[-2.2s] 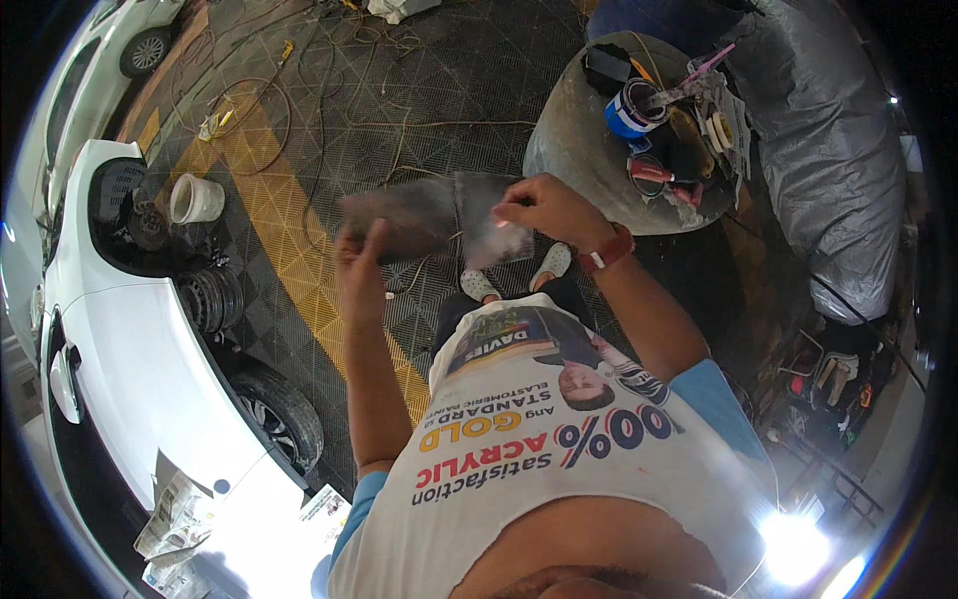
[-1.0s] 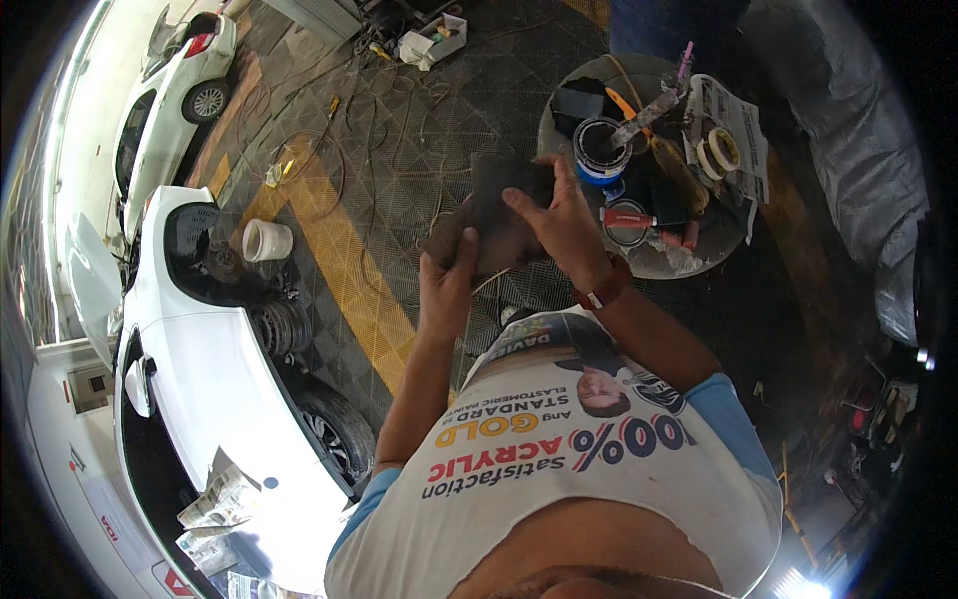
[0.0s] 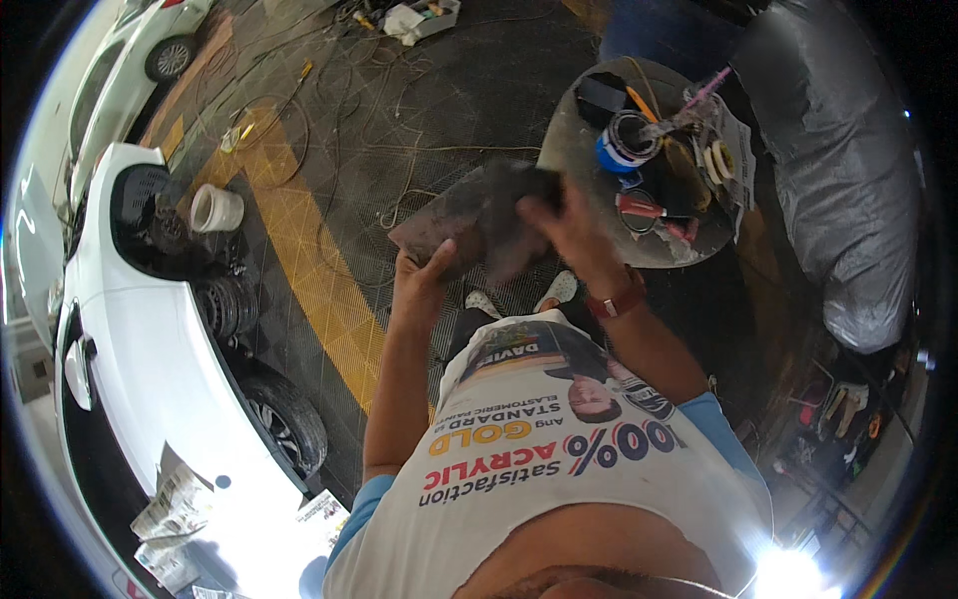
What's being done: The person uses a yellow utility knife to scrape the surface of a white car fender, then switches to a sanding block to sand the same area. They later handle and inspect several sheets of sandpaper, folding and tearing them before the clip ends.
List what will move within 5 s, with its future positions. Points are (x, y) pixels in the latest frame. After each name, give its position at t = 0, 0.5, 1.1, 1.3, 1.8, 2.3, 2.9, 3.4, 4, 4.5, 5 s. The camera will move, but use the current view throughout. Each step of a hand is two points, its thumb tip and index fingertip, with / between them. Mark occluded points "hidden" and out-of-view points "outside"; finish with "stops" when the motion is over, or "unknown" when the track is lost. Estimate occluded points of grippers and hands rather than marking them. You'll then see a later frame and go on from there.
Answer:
brown-stained metal putty spreader: (442, 228) (413, 273) (403, 280) (437, 277) (401, 231) (508, 209) (565, 196) (592, 160) (531, 184) (557, 124) (565, 123)
dark metal putty spreader: (516, 217) (480, 222) (511, 232) (433, 203) (546, 221) (590, 251) (536, 168) (466, 171) (563, 213) (583, 138) (591, 135)
left hand: (449, 243)/(446, 219) (394, 270)/(405, 269) (398, 291)/(391, 261) (418, 291)/(414, 258) (382, 253)/(377, 232) (521, 213)/(496, 197) (563, 210)/(545, 198) (479, 192)/(426, 182) (535, 209)/(548, 192) (563, 132)/(569, 122) (575, 128)/(579, 121)
right hand: (520, 203)/(527, 183) (487, 206)/(492, 185) (512, 213)/(507, 193) (436, 232)/(445, 232) (561, 207)/(556, 172) (603, 242)/(585, 223) (602, 168)/(583, 173) (637, 161)/(619, 165) (611, 186)/(596, 191) (647, 113)/(650, 119) (649, 118)/(646, 123)

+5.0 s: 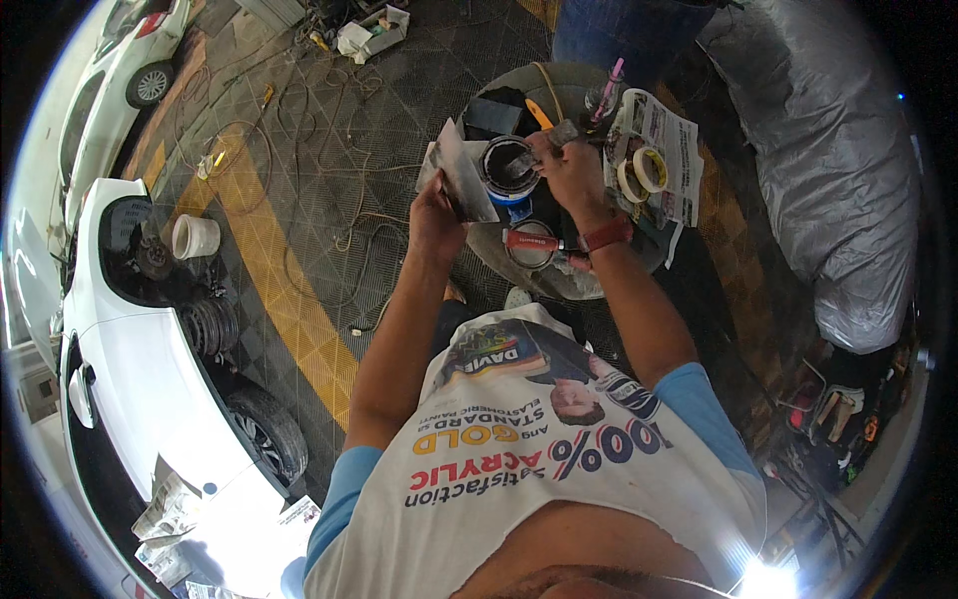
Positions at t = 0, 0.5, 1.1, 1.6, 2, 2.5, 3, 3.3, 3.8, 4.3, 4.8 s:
brown-stained metal putty spreader: (433, 165) (392, 180) (405, 147) (396, 153) (401, 175) (426, 201) (380, 286) (379, 394) (348, 472) (333, 482) (365, 425)
dark metal putty spreader: (464, 172) (446, 170) (466, 150) (463, 156) (464, 184) (456, 278) (348, 348) (321, 424) (313, 504) (304, 517) (346, 466)
long putty mixing stick: (545, 147) (576, 150) (546, 223) (575, 210) (560, 143) (553, 152) stops
left hand: (438, 171)/(455, 157) (417, 171)/(427, 164) (440, 142)/(450, 138) (436, 156)/(444, 148) (432, 183)/(440, 171) (419, 280)/(429, 255) (338, 339)/(333, 316) (332, 409)/(310, 395) (314, 485)/(307, 467) (312, 492)/(296, 479) (339, 460)/(336, 442)
right hand: (535, 141)/(538, 144) (621, 133)/(601, 132) (584, 277)/(579, 263) (603, 226)/(598, 207) (579, 148)/(589, 139) (461, 208)/(455, 197) (424, 304)/(378, 297) (410, 408)/(379, 420) (367, 459)/(320, 482) (364, 488)/(343, 500) (390, 435)/(364, 422)

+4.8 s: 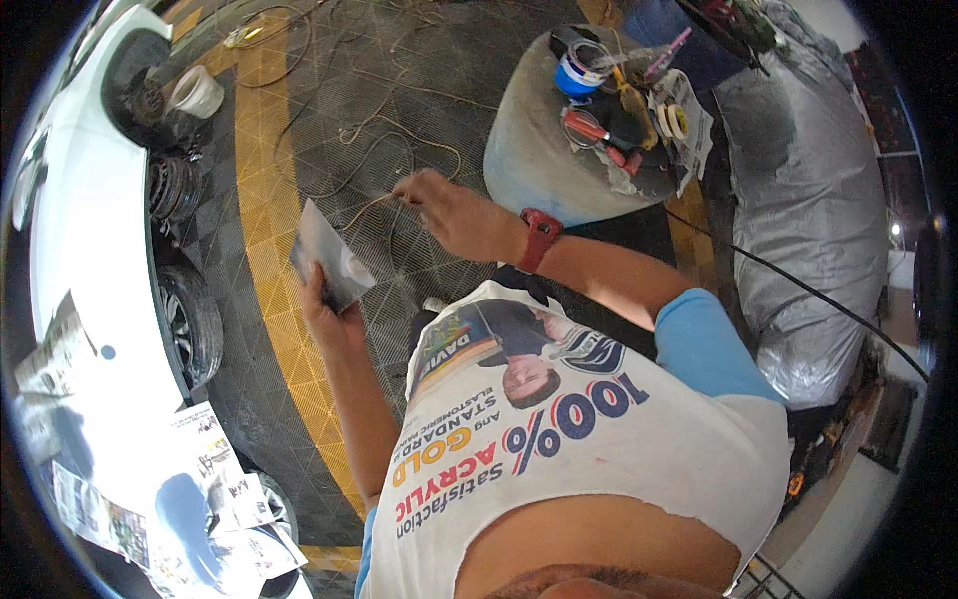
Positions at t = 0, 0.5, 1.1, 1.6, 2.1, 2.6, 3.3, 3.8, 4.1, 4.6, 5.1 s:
brown-stained metal putty spreader: (392, 196) (484, 155) (499, 133) (624, 128) (647, 203) (644, 211) (653, 196) (648, 154) (610, 127) (561, 122) (536, 142)
dark metal putty spreader: (332, 256) (495, 157) (523, 128) (586, 86) (552, 56) (572, 51) stops
small red hardener tube: (614, 156) (614, 156) (614, 156) (614, 156) (614, 156) (614, 156) (607, 153) (562, 81) (464, 25) (295, 80) (266, 183)
left hand: (312, 268)/(313, 253) (446, 179)/(453, 176) (470, 152)/(466, 156) (548, 85)/(543, 87) (543, 47)/(503, 44) (594, 149)/(593, 139) (597, 163)/(601, 145) (558, 89)/(555, 68) (451, 37)/(446, 12) (300, 78)/(263, 58) (248, 197)/(241, 169)
right hand: (413, 223)/(397, 186) (544, 157)/(546, 151) (607, 117)/(609, 109) (649, 136)/(649, 130) (668, 202)/(662, 199) (665, 205)/(659, 203) (670, 192)/(666, 190) (664, 144)/(661, 135) (626, 107)/(619, 93) (572, 94)/(559, 80) (545, 112)/(529, 101)

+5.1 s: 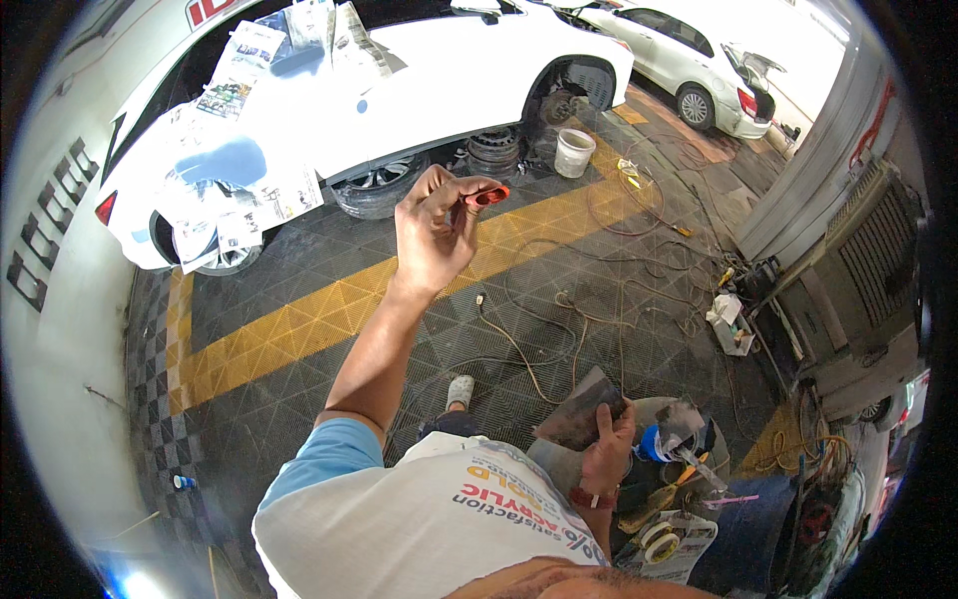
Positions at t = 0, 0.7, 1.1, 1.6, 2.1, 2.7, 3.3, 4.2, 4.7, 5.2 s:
brown-stained metal putty spreader: (581, 410) (578, 412) (580, 406) (570, 366) (540, 346) (539, 355) (542, 378) (548, 395) (562, 396) (565, 394)
small red hardener tube: (484, 198) (510, 244) (523, 261) (490, 269) (476, 262) (493, 302) (512, 331) (529, 341) (542, 340) (546, 338)
left hand: (478, 195)/(490, 187) (494, 239)/(522, 229) (513, 265)/(527, 256) (486, 261)/(494, 264) (479, 261)/(488, 258) (495, 303)/(492, 307) (513, 329)/(506, 328) (514, 332)/(516, 341) (529, 329)/(535, 336) (538, 330)/(535, 337)
right hand: (607, 405)/(614, 395) (601, 408)/(607, 397) (604, 400)/(611, 390) (593, 353)/(598, 341) (563, 331)/(564, 322) (557, 343)/(564, 332) (556, 360)/(562, 349) (570, 374)/(565, 360) (580, 378)/(578, 366) (586, 375)/(580, 366)

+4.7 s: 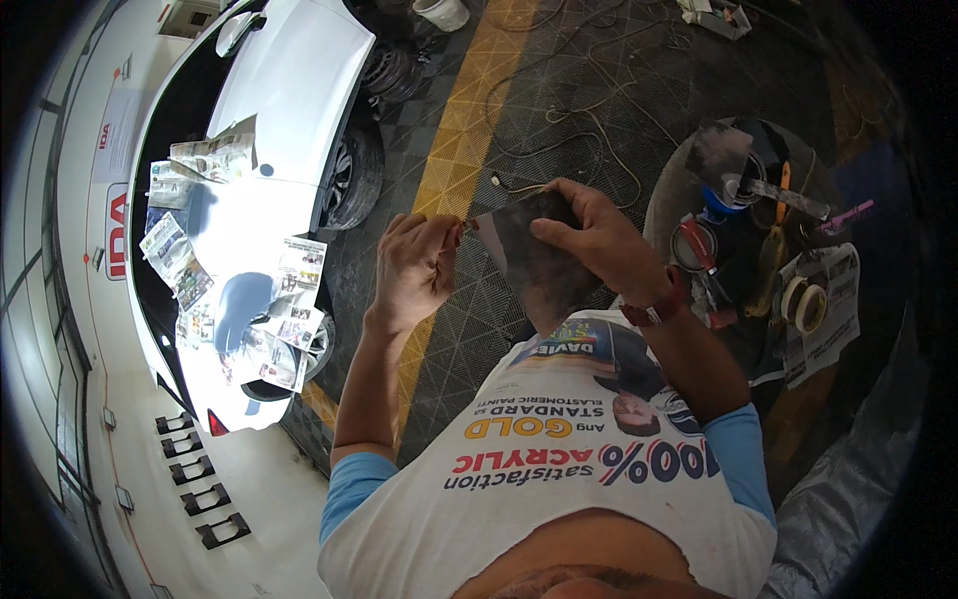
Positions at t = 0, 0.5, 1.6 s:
small red hardener tube: (460, 231) (463, 225) (479, 232)
left hand: (445, 231)/(455, 231) (454, 223)/(457, 231) (474, 231)/(483, 231)

